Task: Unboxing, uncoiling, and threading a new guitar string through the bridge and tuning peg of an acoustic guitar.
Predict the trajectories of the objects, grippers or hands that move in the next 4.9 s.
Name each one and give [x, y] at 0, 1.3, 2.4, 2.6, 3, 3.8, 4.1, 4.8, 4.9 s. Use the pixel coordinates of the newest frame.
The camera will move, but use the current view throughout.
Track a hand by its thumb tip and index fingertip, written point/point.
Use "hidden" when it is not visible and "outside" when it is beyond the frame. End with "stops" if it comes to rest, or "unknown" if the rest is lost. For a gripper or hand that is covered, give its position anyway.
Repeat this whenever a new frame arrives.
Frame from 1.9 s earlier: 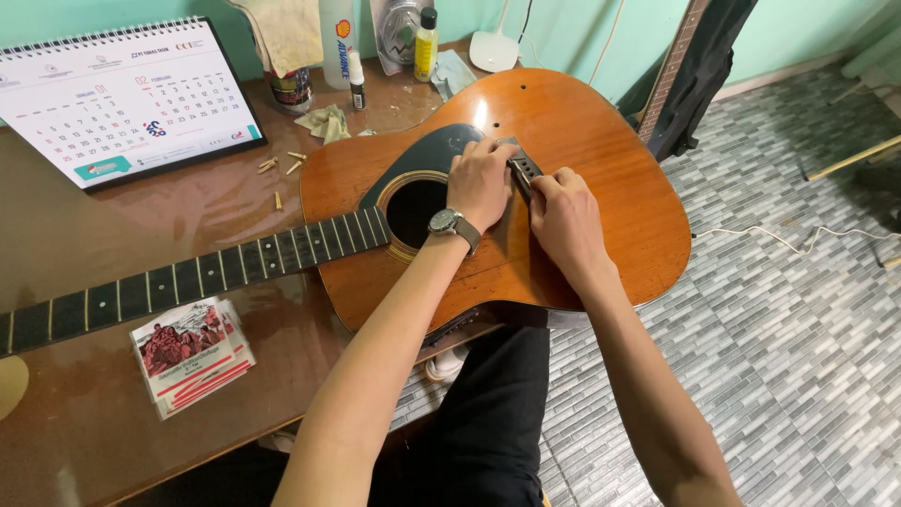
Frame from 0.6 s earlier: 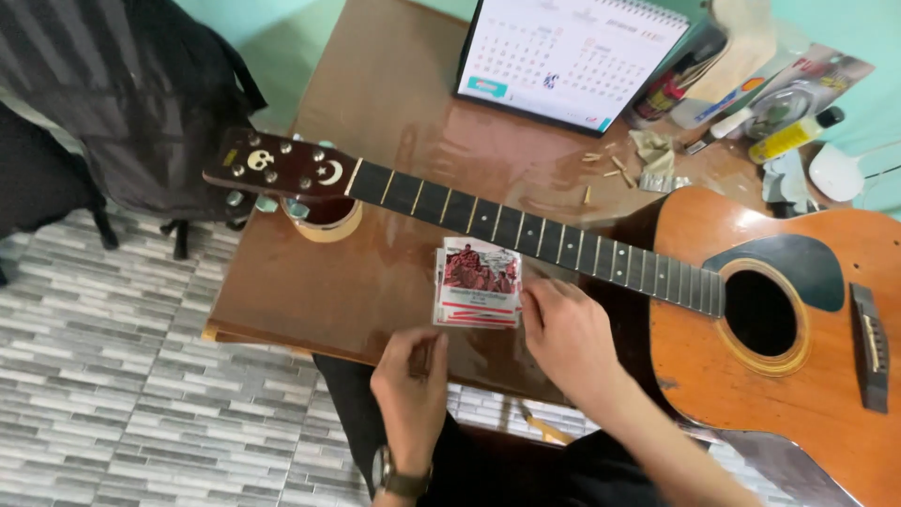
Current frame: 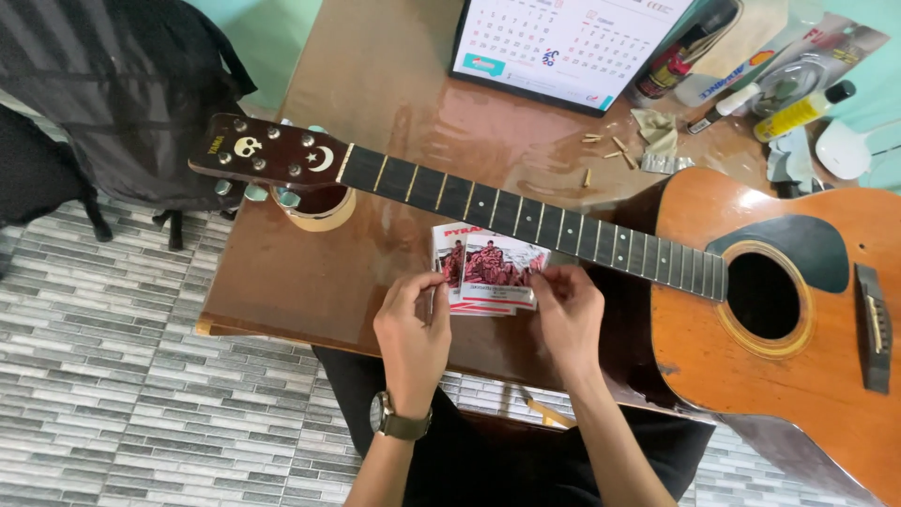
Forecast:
red and white guitar string packet: [503, 272] outside [542, 442] [510, 449] [503, 431] [438, 338] stops
guitar string with pink tag: hidden hidden [672, 454] [673, 453] [666, 453] [668, 477] outside outside outside
left hand: [442, 285]/[444, 280] outside/[734, 503] [507, 414]/[500, 397] [469, 428]/[437, 371] [457, 414]/[452, 396] [638, 477]/[622, 421] outside/[705, 501] [667, 488]/[690, 479] [689, 504]/[697, 476]
right hand: [531, 279]/[539, 277] outside [722, 444]/[714, 431] [725, 443]/[716, 430] [721, 442]/[711, 432] [707, 467]/[693, 458] [734, 487]/[717, 479] [790, 497]/[763, 488] [803, 498]/[777, 490]

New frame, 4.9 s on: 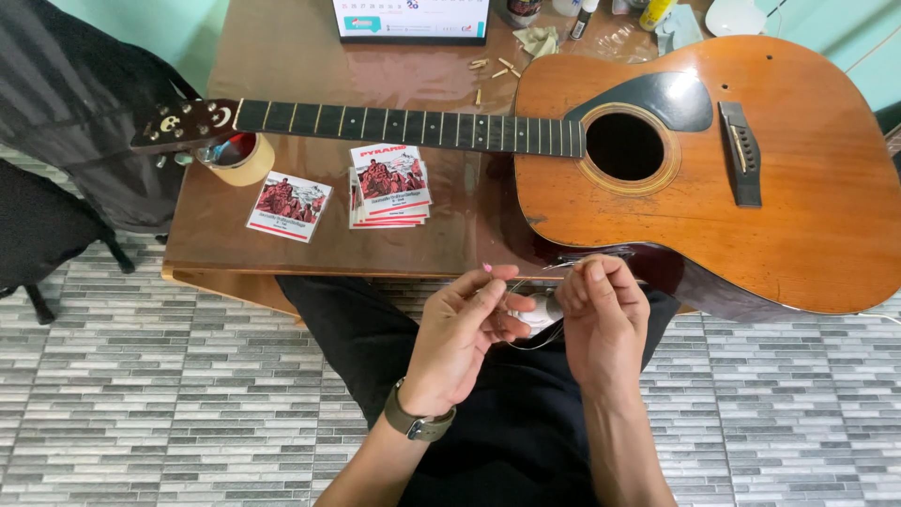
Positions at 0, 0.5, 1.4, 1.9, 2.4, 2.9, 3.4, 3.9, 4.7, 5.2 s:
left hand: [501, 286]/[516, 271] [533, 302]/[547, 302] [510, 273]/[533, 274] [523, 305]/[548, 336] [494, 274]/[530, 316] [519, 307]/[529, 296] [517, 305]/[524, 297] [507, 293]/[511, 294] [503, 310]/[508, 287] [505, 300]/[512, 298]
right hand: [597, 264]/[580, 266] [584, 250]/[571, 255] [539, 289]/[531, 286] [525, 304]/[529, 293] [540, 289]/[542, 244] [558, 271]/[551, 261] [533, 288]/[539, 281] [547, 310]/[553, 280] [523, 335]/[520, 334] [553, 321]/[530, 318]

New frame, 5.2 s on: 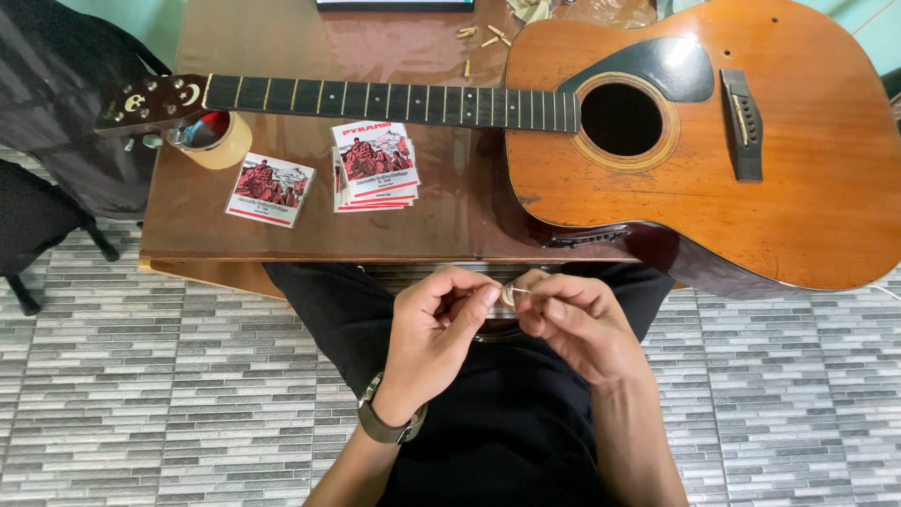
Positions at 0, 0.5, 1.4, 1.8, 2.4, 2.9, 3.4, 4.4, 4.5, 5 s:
guitar string with pink tag: [507, 303] [514, 292] [529, 296] [534, 299] [546, 296] [515, 326] [511, 344] [507, 287] [502, 282] [502, 271]
left hand: [495, 287]/[502, 284] [490, 288]/[489, 291] [504, 297]/[503, 303] [511, 300]/[513, 296] [507, 309]/[504, 312] [493, 289]/[499, 294] [508, 298]/[514, 314] [452, 269]/[468, 279] [431, 259]/[446, 268] [439, 246]/[455, 260]
right hand: [546, 307]/[522, 304] [547, 297]/[555, 276] [576, 297]/[569, 290] [577, 288]/[572, 298] [658, 270]/[639, 269] [608, 367]/[600, 303] [537, 307]/[530, 303] [588, 273]/[577, 276] [585, 296]/[580, 301] [582, 275]/[619, 238]

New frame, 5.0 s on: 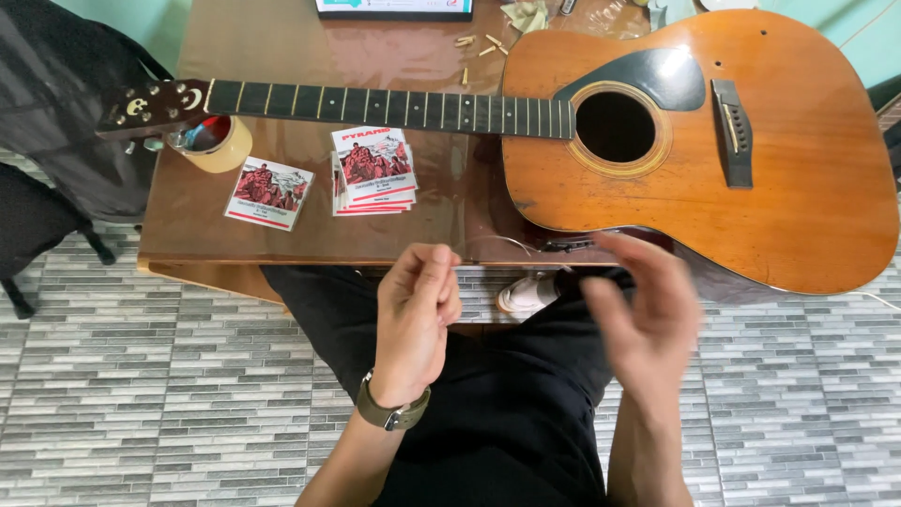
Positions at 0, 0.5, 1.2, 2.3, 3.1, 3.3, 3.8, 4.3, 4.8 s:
guitar string with pink tag: [500, 275] [509, 278] [517, 337] [515, 258] [507, 281] [513, 281] [507, 277] [509, 266] [509, 287]
left hand: [438, 250]/[454, 264] [460, 249]/[469, 264] [488, 276]/[505, 274] [465, 287]/[473, 263] [456, 261]/[453, 270] [493, 277]/[494, 276] [464, 277]/[481, 280] [469, 285]/[471, 258] [467, 273]/[477, 272]
right hand: [578, 278]/[614, 242] [558, 261]/[548, 254] [535, 285]/[523, 283] [590, 260]/[598, 281] [559, 278]/[575, 301] [570, 265]/[579, 290] [571, 250]/[577, 271] [579, 252]/[582, 269] [538, 300]/[525, 287]

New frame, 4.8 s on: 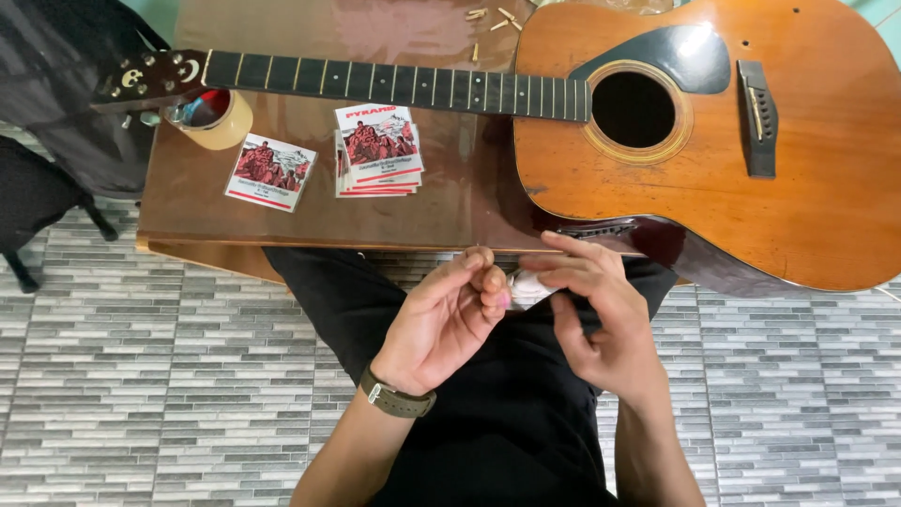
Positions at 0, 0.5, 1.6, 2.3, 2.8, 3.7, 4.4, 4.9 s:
guitar string with pink tag: [518, 277] [529, 289] [530, 287] [539, 274] [513, 270] [537, 302] [420, 382] [473, 332]
left hand: [474, 261]/[485, 260] [494, 296]/[514, 270] [539, 305]/[547, 305] [468, 264]/[487, 281] [295, 252]/[312, 269] [314, 327]/[326, 318] [304, 239]/[319, 284] [444, 336]/[431, 372]
right hand: [547, 292]/[535, 278] [554, 288]/[543, 279] [548, 270]/[530, 288] [598, 259]/[575, 269] [750, 282]/[721, 276] [770, 288]/[780, 281] [774, 267]/[750, 277] [508, 334]/[494, 321]

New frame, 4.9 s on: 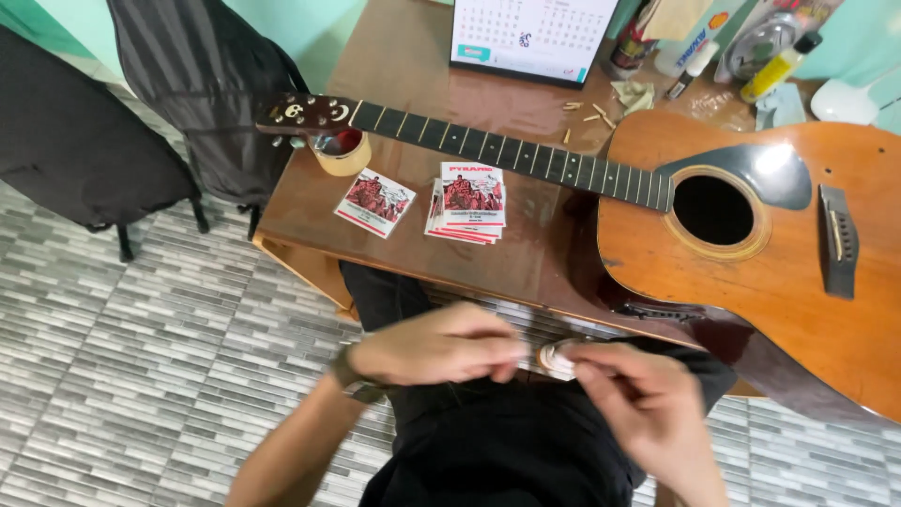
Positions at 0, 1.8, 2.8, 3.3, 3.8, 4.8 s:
guitar string with pink tag: [546, 359] [604, 260] [621, 214] [657, 182] [663, 197] [675, 168]
left hand: [526, 353]/[504, 385] [309, 231]/[316, 228] [500, 139]/[499, 140] [517, 146]/[515, 151] [509, 152]/[508, 155] [513, 162]/[510, 165]
right hand: [576, 370]/[563, 356] [870, 295]/[854, 289] [856, 210]/[840, 218] [866, 203]/[870, 199] [871, 196]/[864, 193] [844, 231]/[838, 228]

